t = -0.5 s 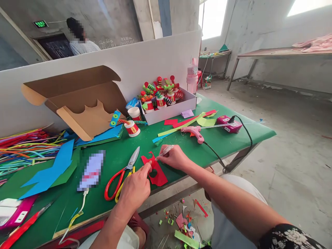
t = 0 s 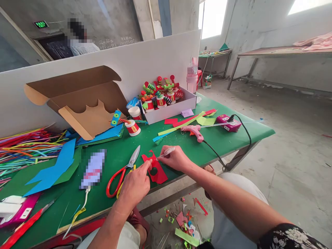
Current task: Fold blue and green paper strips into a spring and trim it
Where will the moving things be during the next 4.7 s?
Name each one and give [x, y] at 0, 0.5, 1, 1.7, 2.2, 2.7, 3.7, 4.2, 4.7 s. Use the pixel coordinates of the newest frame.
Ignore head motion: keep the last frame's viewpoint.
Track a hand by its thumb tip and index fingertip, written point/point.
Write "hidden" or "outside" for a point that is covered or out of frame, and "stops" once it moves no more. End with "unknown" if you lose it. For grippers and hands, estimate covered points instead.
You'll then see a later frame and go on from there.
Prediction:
white pen: [167, 152] [168, 151] [162, 159] [163, 159] [170, 146] [138, 140] [119, 154] [120, 153] [126, 146]
red paper piece: [157, 172] [157, 171] [156, 173] [156, 171] [156, 170] [150, 165] [146, 161] stops
left hand: [142, 177]/[152, 165] [141, 176]/[152, 163] [140, 176]/[150, 163] [141, 176]/[150, 163] [141, 176]/[151, 164] [151, 176]/[157, 163] [160, 174]/[158, 166] stops
right hand: [158, 158]/[162, 160] [159, 158]/[164, 159] [153, 163]/[158, 166] [156, 162]/[161, 165] [161, 150]/[166, 152] [143, 142]/[150, 143] [132, 155]/[140, 158] [133, 153]/[140, 156] [137, 146]/[143, 149]

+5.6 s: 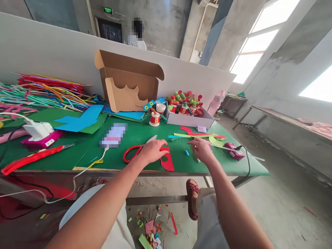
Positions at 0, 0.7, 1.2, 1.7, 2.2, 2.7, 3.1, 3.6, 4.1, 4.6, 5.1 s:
white pen: [196, 153] [204, 155] stops
red paper piece: [167, 159] [167, 159] [166, 158] [182, 160] [185, 157] [193, 151] [200, 143] [203, 140] [192, 144] [181, 150] [197, 151]
red and yellow scissors: [136, 151] [136, 151] [136, 151] [143, 152] [147, 152] [162, 163] [173, 171] [177, 179] [171, 174] [168, 170] [170, 171]
left hand: [165, 151]/[166, 146] [151, 138]/[150, 134] [163, 161]/[165, 166] [137, 152]/[135, 151] [139, 160]/[139, 157] [164, 169]/[160, 172] [177, 180]/[175, 181] [170, 190]/[173, 189] [165, 187]/[166, 188] [163, 181]/[164, 181] [167, 180]/[166, 183]
right hand: [192, 147]/[186, 145] [180, 152]/[175, 151] [175, 151]/[176, 158] [181, 148]/[181, 150] [186, 151]/[185, 151] [195, 147]/[192, 147] [196, 146]/[197, 145] [202, 143]/[205, 148] [195, 149]/[199, 156] [184, 156]/[186, 160] [193, 153]/[194, 159]

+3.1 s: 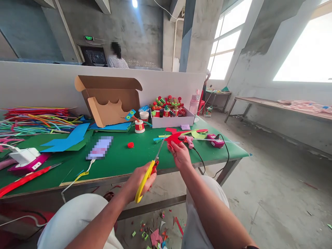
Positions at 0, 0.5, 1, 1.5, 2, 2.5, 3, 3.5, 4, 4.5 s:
red paper piece: [174, 138] [178, 134] [166, 139] [155, 146] [169, 144] [169, 144] [164, 146] stops
red and yellow scissors: [153, 166] [160, 174] [154, 170] [151, 168] [151, 168] stops
left hand: [156, 173]/[155, 175] [154, 185]/[157, 184] [149, 183]/[149, 183] [147, 178]/[148, 179] [149, 176]/[148, 178] [148, 181]/[149, 178] stops
right hand: [170, 140]/[173, 140] [176, 137]/[181, 141] [167, 143]/[174, 148] [156, 150]/[161, 154] [164, 145]/[169, 151] [163, 147]/[172, 152] [159, 150]/[168, 154] stops

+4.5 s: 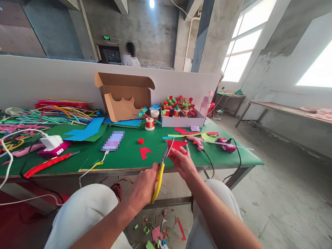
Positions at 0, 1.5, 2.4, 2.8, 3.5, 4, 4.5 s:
right hand: [172, 149]/[179, 153] [176, 146]/[179, 146] [175, 148]/[177, 148] [174, 147]/[176, 148] stops

